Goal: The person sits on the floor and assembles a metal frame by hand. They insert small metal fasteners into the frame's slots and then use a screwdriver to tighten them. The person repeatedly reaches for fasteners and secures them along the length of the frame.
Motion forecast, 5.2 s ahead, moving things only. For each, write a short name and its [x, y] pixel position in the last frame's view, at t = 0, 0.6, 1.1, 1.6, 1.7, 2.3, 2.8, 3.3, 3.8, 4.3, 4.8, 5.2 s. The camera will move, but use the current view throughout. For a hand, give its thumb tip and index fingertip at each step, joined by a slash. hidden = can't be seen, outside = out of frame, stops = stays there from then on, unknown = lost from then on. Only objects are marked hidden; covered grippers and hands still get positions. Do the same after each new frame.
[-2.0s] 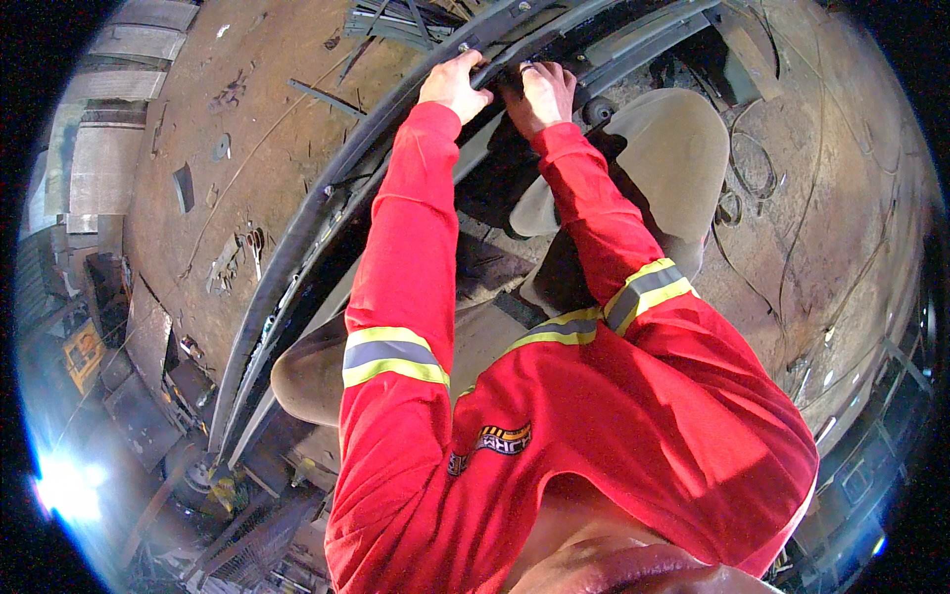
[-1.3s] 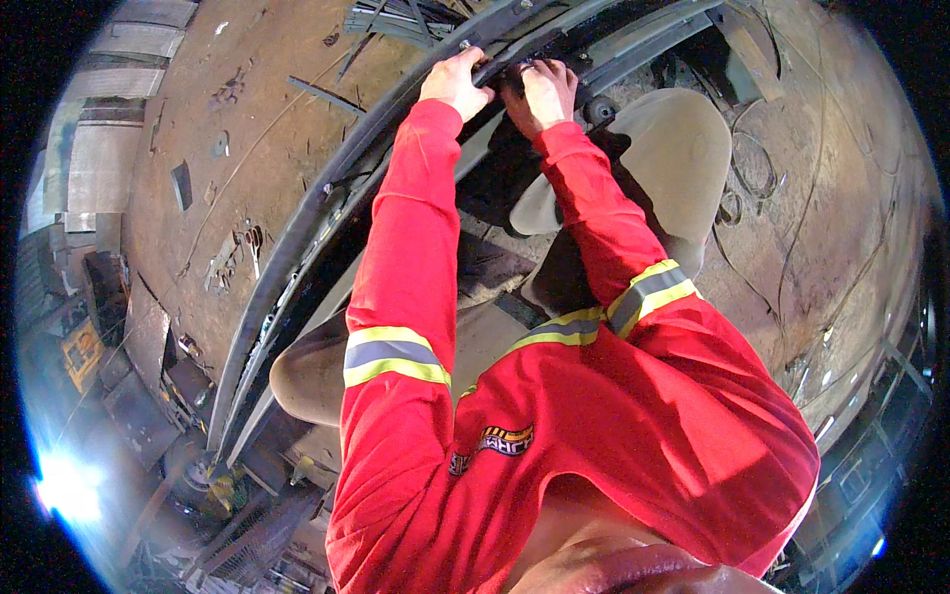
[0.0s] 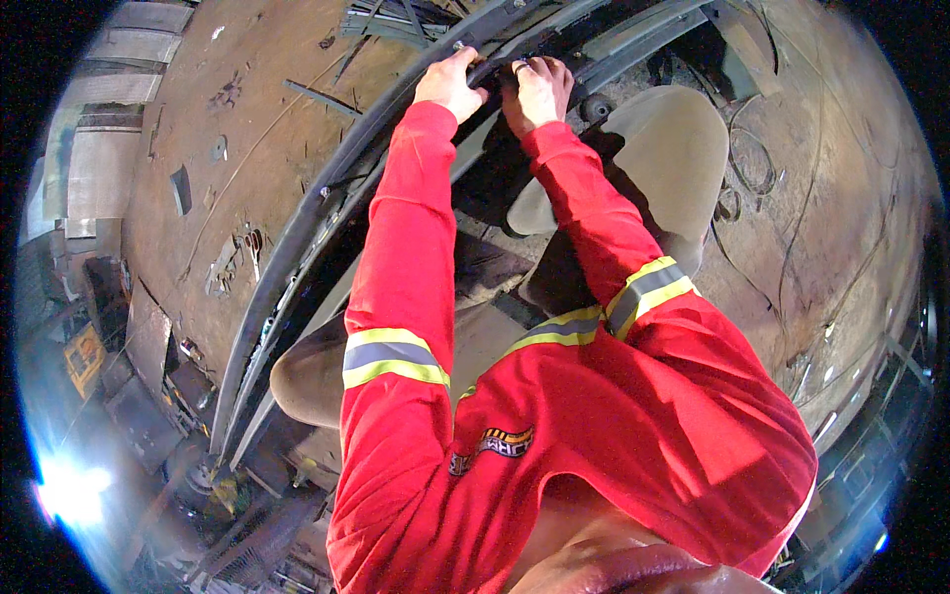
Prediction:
yellow and black screwdriver: hidden hidden hidden [324, 232] [324, 232] [324, 232] [324, 232] [304, 232] [299, 242] [289, 252] [283, 259] [229, 309]
left hand: [482, 91]/[474, 58] [477, 92]/[471, 63] [477, 92]/[472, 64] [487, 97]/[475, 63] [444, 115]/[433, 87] [288, 268]/[280, 282] [300, 250]/[291, 266] [277, 242]/[265, 241] [280, 244]/[264, 232] [292, 242]/[298, 241] [269, 237]/[288, 255] [209, 269]/[215, 245]
right hand: [503, 88]/[511, 68] [496, 78]/[511, 63] [497, 83]/[511, 68] [513, 76]/[523, 62] [521, 76]/[530, 66] [530, 65]/[543, 62] [527, 67]/[537, 60] [524, 67]/[537, 60] [510, 65]/[523, 57] [309, 237]/[299, 226] [300, 249]/[310, 240] [241, 278]/[253, 277]

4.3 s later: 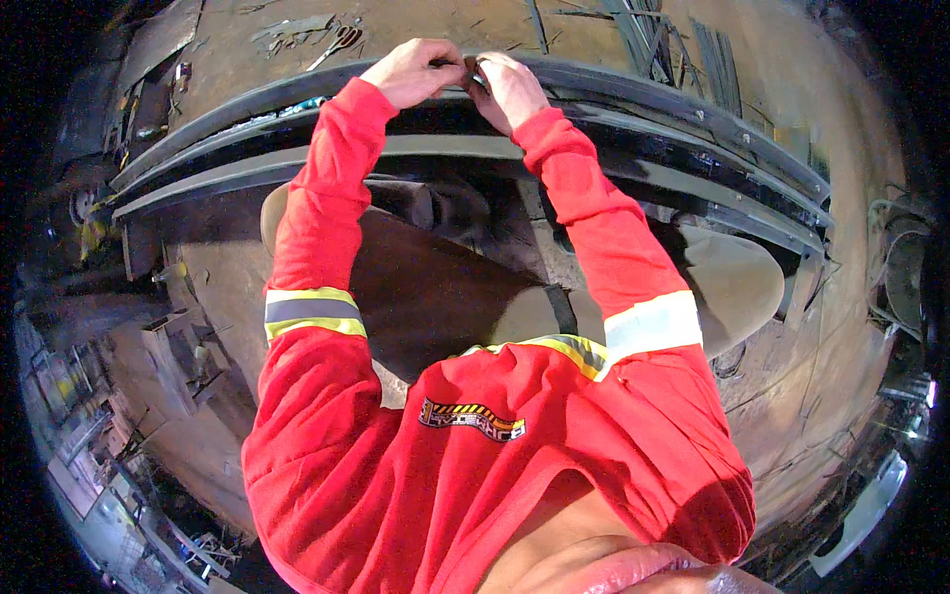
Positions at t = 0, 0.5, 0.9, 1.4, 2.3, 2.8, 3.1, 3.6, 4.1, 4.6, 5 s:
yellow and black screwdriver: [473, 71] [458, 69] [425, 37] [477, 126] [501, 58] [431, 58] [466, 105] [307, 74] [284, 127] [342, 212] [266, 195]
small dark metal fastener: hidden hidden hidden hidden hidden hidden hidden hidden [150, 151] [163, 138] [174, 128]
left hand: [460, 67]/[456, 72] [448, 41]/[433, 71] outside [424, 27]/[429, 47] [494, 98]/[474, 81] [404, 59]/[400, 47] [356, 99]/[353, 94] [179, 259]/[185, 248] [185, 116]/[182, 120] [201, 151]/[187, 161] [198, 164]/[192, 162]
right hand: [469, 81]/[471, 65] [448, 80]/[459, 83] [430, 35]/[428, 47] [482, 127]/[469, 138] [498, 59]/[496, 51] [436, 60]/[437, 57] [449, 85]/[456, 80] [287, 89]/[294, 82] [258, 128]/[269, 122] [309, 184]/[329, 178] [252, 174]/[261, 168]

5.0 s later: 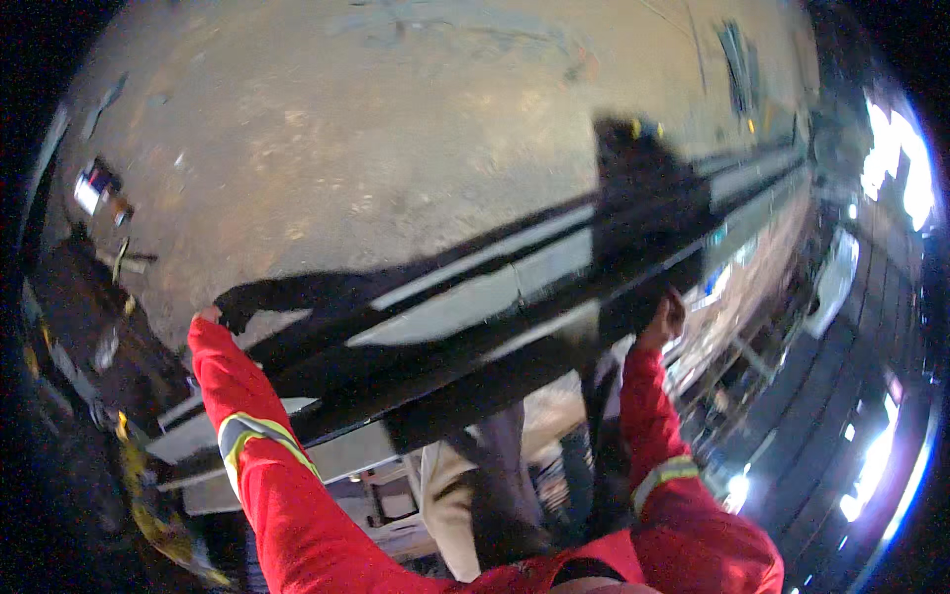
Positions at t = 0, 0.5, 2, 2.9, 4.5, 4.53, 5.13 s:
yellow and black screwdriver: [678, 301] [661, 271] [738, 218] stops
small dark metal fastener: [204, 303] [193, 262] [736, 275] [760, 245] [760, 208] stops
left hand: [221, 301]/[200, 306] [180, 243]/[189, 244] [768, 278]/[758, 263] [768, 254]/[769, 242] [754, 200]/[748, 204] stops
right hand: [666, 295]/[672, 286] [635, 271]/[642, 264] [715, 264]/[709, 268] [711, 260]/[707, 258] [735, 194]/[738, 190] stops

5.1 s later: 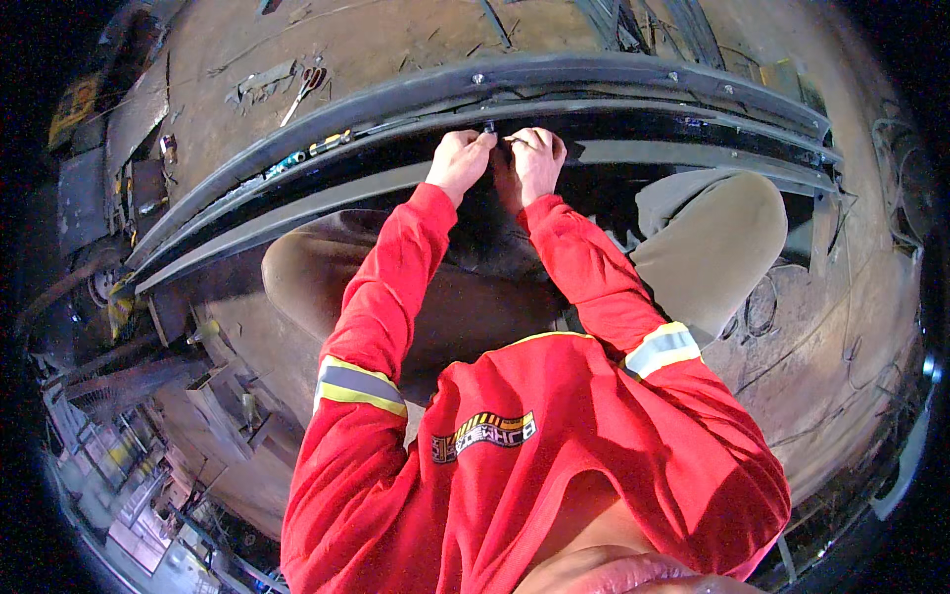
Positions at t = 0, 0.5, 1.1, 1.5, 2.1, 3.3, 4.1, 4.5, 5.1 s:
left hand: [494, 129]/[490, 150] [499, 130]/[479, 147] stops

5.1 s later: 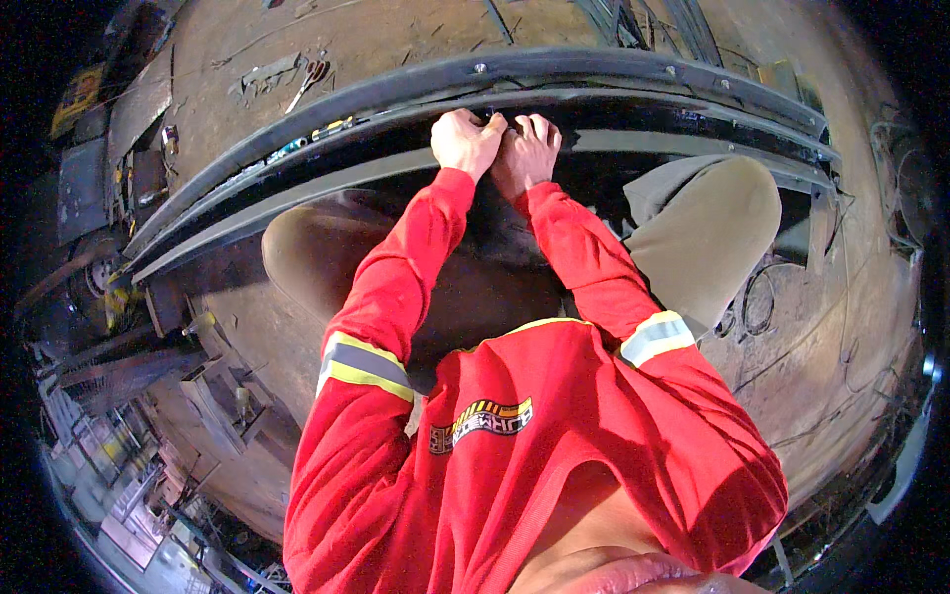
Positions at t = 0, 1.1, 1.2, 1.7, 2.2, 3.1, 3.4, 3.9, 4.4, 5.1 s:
left hand: [502, 115]/[475, 133] [502, 129]/[479, 140] [518, 139]/[498, 147] [601, 175]/[594, 158] [597, 184]/[591, 169] [678, 117]/[653, 125] stops
right hand: [499, 143]/[510, 136] [511, 138]/[509, 132] [529, 148]/[527, 140] [667, 133]/[687, 138] [668, 128]/[685, 134] [658, 123]/[664, 123] [670, 131]/[666, 121] [676, 136]/[673, 128] [681, 131]/[679, 123] [676, 135]/[672, 128]

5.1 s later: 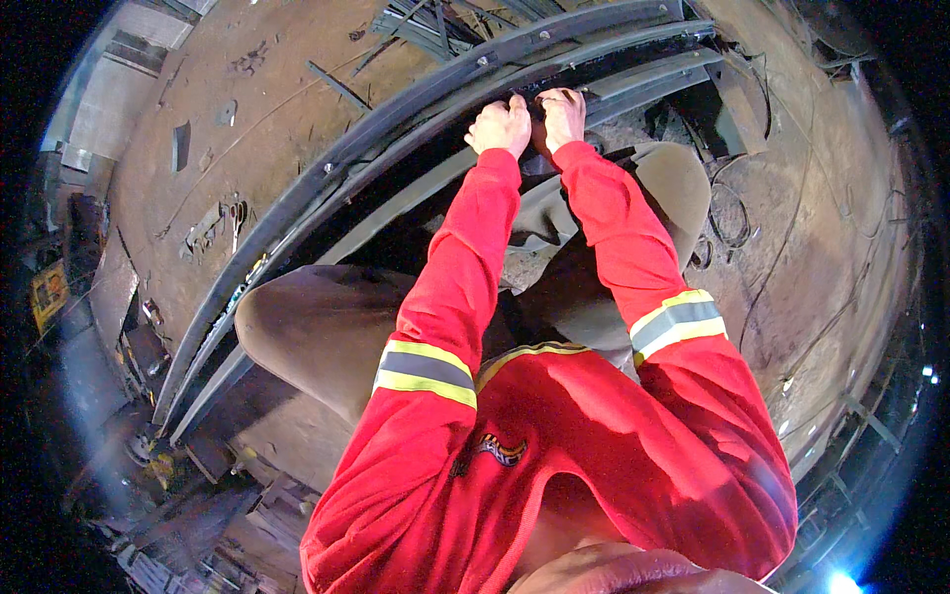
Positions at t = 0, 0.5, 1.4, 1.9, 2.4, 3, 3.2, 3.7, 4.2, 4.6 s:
left hand: [522, 97]/[505, 113] [524, 98]/[502, 116] [516, 98]/[510, 115] [521, 97]/[508, 114] [522, 98]/[508, 111] [522, 96]/[507, 110] [517, 97]/[504, 114] [523, 100]/[515, 118] [467, 144]/[462, 142] [236, 196]/[232, 201]
right hand: [539, 110]/[533, 105] [540, 106]/[534, 100] [533, 111]/[529, 106] [538, 108]/[533, 100] [539, 106]/[535, 101] [538, 108]/[540, 100] [538, 106]/[532, 104] [541, 108]/[535, 97] [510, 118]/[530, 109] [525, 111]/[540, 106]

